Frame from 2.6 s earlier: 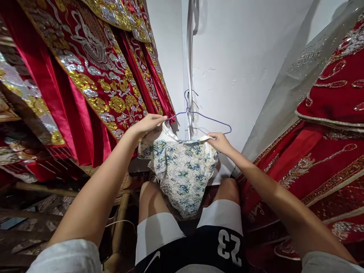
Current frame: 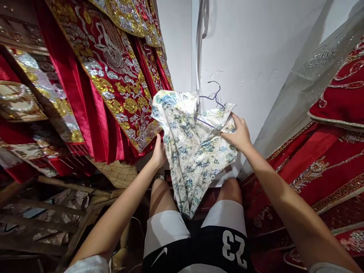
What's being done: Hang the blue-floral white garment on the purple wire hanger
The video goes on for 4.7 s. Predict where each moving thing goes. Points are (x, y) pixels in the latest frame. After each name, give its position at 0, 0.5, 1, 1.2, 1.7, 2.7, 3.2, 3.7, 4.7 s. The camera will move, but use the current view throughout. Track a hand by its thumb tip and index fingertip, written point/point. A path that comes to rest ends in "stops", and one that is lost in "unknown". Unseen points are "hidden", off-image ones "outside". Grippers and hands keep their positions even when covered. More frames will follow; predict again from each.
blue-floral white garment: (192, 148) (198, 158) (192, 158) (194, 158) (200, 155) (189, 153) (205, 168) (202, 195) (192, 162)
purple wire hanger: (209, 110) (200, 125) (200, 125) (200, 125) (200, 125) (200, 125) (200, 125) (200, 125) hidden
left hand: (165, 132)/(178, 134) (194, 175)/(186, 163) (185, 173)/(169, 165) (194, 179)/(185, 171) (203, 185)/(202, 189) (148, 127)/(152, 125) (177, 166)/(177, 168) (205, 173)/(207, 167) unknown
right hand: (218, 131)/(227, 112) (206, 158)/(208, 148) (204, 173)/(205, 185) (200, 176)/(201, 187) (207, 134)/(209, 140) (201, 156)/(203, 164) (205, 180)/(210, 190) unknown

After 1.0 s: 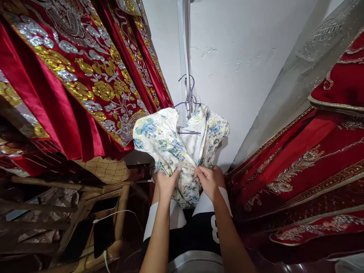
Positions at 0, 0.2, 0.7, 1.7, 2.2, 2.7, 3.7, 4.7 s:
blue-floral white garment: (183, 152) (186, 151) (192, 148) (180, 146) (197, 161) (193, 190) (184, 155) (186, 171)
purple wire hanger: (188, 115) (188, 115) (188, 115) (188, 115) (188, 115) (188, 115) hidden (198, 118)
left hand: (177, 167)/(160, 160) (186, 173)/(177, 165) (196, 178)/(195, 182) (132, 119)/(136, 116) (168, 160)/(168, 162) (196, 167)/(199, 160) unknown
right hand: (196, 166)/(197, 178) (192, 170)/(193, 181) (198, 125)/(200, 132) (192, 149)/(195, 157) (198, 173)/(202, 183) unknown

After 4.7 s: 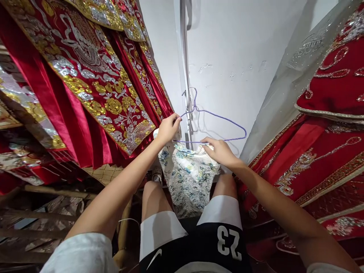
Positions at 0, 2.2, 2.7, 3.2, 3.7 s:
blue-floral white garment: (188, 176) hidden (187, 160) (184, 160) (184, 159)
purple wire hanger: (198, 125) hidden hidden (185, 124) (185, 124)
right hand: (205, 146)/(200, 143) (195, 183)/(183, 170) (202, 173)/(201, 178) (192, 177)/(191, 190) (194, 183)/(195, 191)

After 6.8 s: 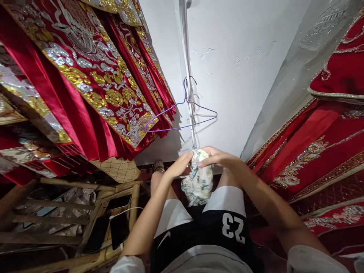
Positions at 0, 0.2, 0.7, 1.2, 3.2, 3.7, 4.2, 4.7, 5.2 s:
blue-floral white garment: (198, 179) (201, 168) (187, 162) (193, 157) hidden (175, 157) (184, 149) (186, 148) (193, 150)
purple wire hanger: (185, 114) (185, 114) (191, 118) (193, 117) hidden (179, 123) (183, 116) (191, 116) (191, 116)
left hand: (195, 152)/(201, 157) (189, 160)/(185, 168) (155, 145)/(157, 145) (163, 119)/(169, 113) unknown
right hand: (199, 167)/(195, 163) (207, 138)/(204, 136) (208, 128)/(203, 128) (213, 129)/(214, 135) (183, 154)/(176, 121) (209, 138)/(212, 111) (203, 132)/(208, 106) (191, 171)/(192, 180) (205, 169)/(205, 180)

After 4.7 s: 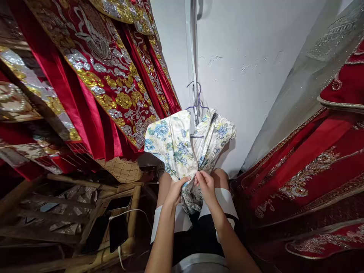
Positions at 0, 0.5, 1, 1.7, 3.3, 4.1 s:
blue-floral white garment: (191, 152) (197, 154) (201, 150) (196, 151) (204, 165) (204, 185)
left hand: (192, 178)/(189, 171) (194, 173)/(190, 170) (202, 182)/(201, 175) (207, 185)/(205, 189) (176, 158)/(177, 161) (203, 171)/(204, 166)
right hand: (195, 175)/(195, 185) (209, 174)/(208, 186) (202, 176)/(200, 184) (208, 145)/(208, 155) (209, 178)/(216, 187) (203, 175)/(206, 172)

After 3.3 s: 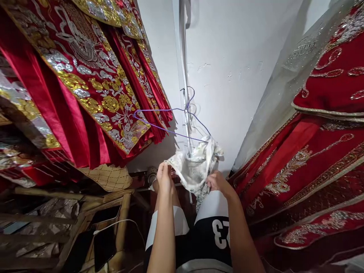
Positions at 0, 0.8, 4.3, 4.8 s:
blue-floral white garment: (196, 167) (196, 186) hidden (192, 158)
left hand: (168, 162)/(169, 165) (195, 173)/(196, 168) unknown
right hand: (201, 180)/(208, 188) (195, 177)/(197, 173) (183, 212)/(171, 162) (206, 177)/(202, 183)

